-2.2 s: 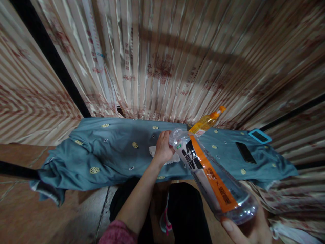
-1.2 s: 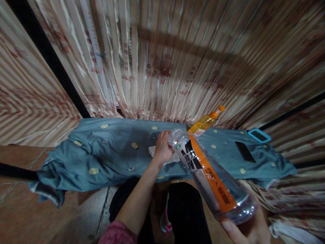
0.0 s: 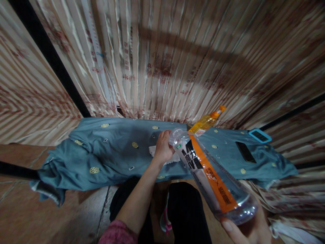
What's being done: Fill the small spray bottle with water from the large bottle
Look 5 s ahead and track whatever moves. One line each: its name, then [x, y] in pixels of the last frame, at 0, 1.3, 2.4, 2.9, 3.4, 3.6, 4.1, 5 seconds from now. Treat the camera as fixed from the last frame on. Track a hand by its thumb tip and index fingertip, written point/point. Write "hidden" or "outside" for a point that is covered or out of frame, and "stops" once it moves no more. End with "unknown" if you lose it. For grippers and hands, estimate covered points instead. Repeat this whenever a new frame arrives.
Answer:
right hand: [221, 206]/[233, 187] [221, 205]/[233, 185] [218, 207]/[238, 181] [221, 206]/[234, 187] stops

